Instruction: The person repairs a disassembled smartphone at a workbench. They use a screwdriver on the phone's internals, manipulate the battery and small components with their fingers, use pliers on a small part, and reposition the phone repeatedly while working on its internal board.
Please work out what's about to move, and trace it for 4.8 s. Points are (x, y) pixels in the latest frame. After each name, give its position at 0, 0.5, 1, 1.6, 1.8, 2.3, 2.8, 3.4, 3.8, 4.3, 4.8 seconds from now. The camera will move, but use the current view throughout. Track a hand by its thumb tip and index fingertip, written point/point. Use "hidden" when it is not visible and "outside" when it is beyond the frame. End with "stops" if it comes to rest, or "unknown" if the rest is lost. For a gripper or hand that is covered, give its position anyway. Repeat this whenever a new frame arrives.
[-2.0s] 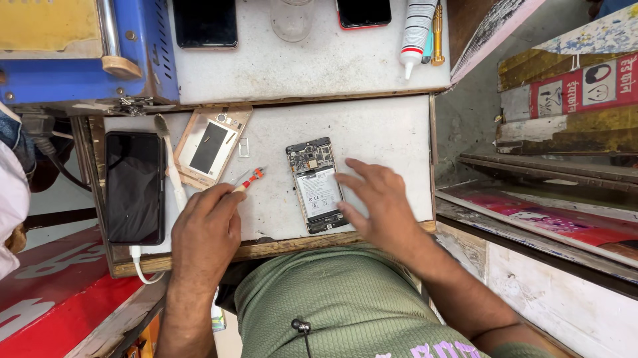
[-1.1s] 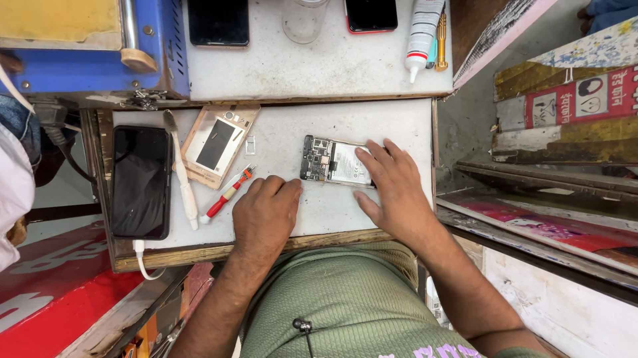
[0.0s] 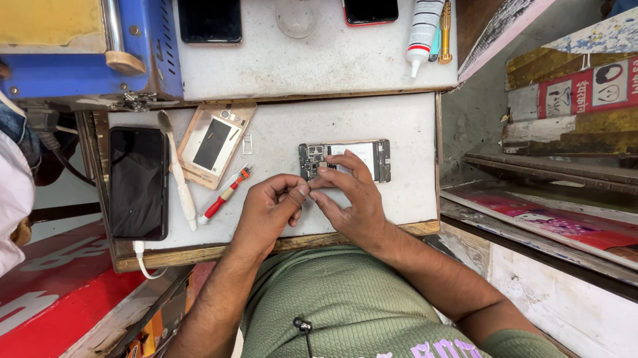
left hand: (304, 188)/(310, 189) (290, 193)/(294, 184) (285, 206)/(283, 193) (307, 191)/(305, 187) (301, 176)/(297, 172) (304, 174)/(297, 174) (304, 175)/(297, 174) (302, 177)/(296, 175) (287, 190)/(287, 179) outside outside
right hand: (312, 196)/(320, 169) (319, 194)/(330, 173) (319, 198)/(328, 174) (318, 195)/(325, 173) (332, 185)/(332, 167) (341, 187)/(335, 168) (341, 189)/(335, 169) (340, 190)/(335, 170) (342, 187)/(337, 169) (382, 161)/(378, 139) (415, 152)/(401, 133)

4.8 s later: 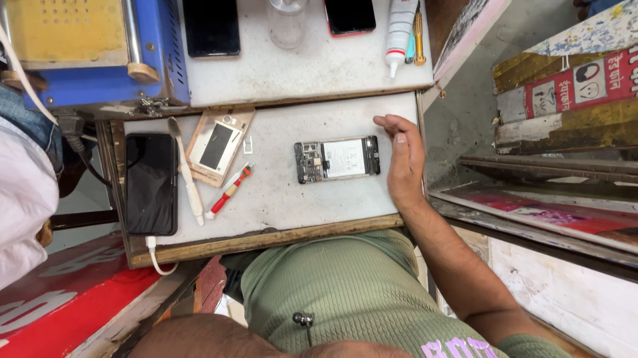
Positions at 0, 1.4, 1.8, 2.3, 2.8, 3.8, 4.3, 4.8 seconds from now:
left hand: outside (216, 194)/(205, 186) (148, 122)/(130, 113) (235, 173)/(231, 166) (296, 175)/(294, 166) stops
right hand: (400, 135)/(386, 120) (334, 174)/(332, 142) (335, 171)/(333, 141) (321, 188)/(317, 154) (317, 191)/(310, 166) stops

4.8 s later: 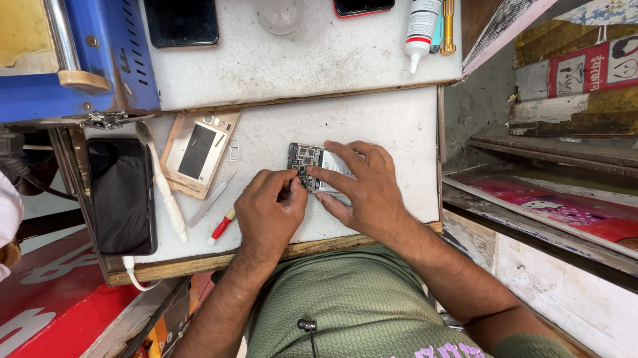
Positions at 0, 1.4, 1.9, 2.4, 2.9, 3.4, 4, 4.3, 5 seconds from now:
left hand: (296, 182)/(292, 172) (299, 178)/(293, 170) (299, 177)/(292, 171) (297, 176)/(292, 170) (288, 176)/(285, 165) (284, 199)/(283, 190) (291, 190)/(289, 178) stops
right hand: (318, 199)/(311, 171) (318, 198)/(311, 171) (318, 197)/(311, 170) (317, 196)/(310, 170) (319, 197)/(313, 161) (325, 195)/(320, 163) (324, 193)/(322, 168) stops

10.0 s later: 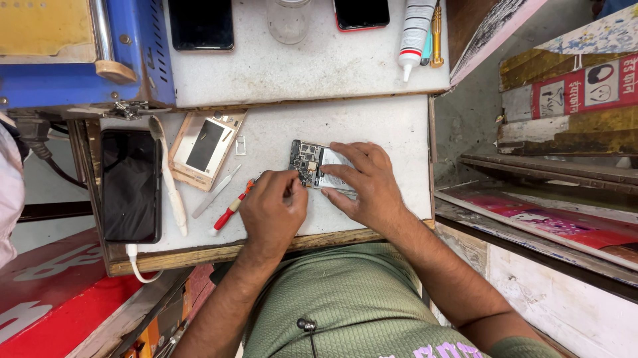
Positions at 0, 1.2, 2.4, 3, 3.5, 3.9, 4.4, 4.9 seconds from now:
disassembled smartphone: (331, 169) (323, 185) (310, 164) (307, 163) (308, 162) (308, 162) (307, 155) (309, 153)
left hand: (296, 181)/(294, 172) (295, 179)/(292, 163) (299, 190)/(296, 185) (300, 204)/(297, 195) (302, 206)/(300, 199) (302, 205)/(300, 199) (291, 195)/(291, 187) (290, 188)/(290, 181)
right hand: (325, 192)/(325, 169) (354, 190)/(336, 165) (334, 215)/(338, 176) (322, 217)/(329, 179) (323, 218)/(329, 181) (322, 217)/(328, 180) (309, 209)/(318, 162) (311, 207)/(309, 168)

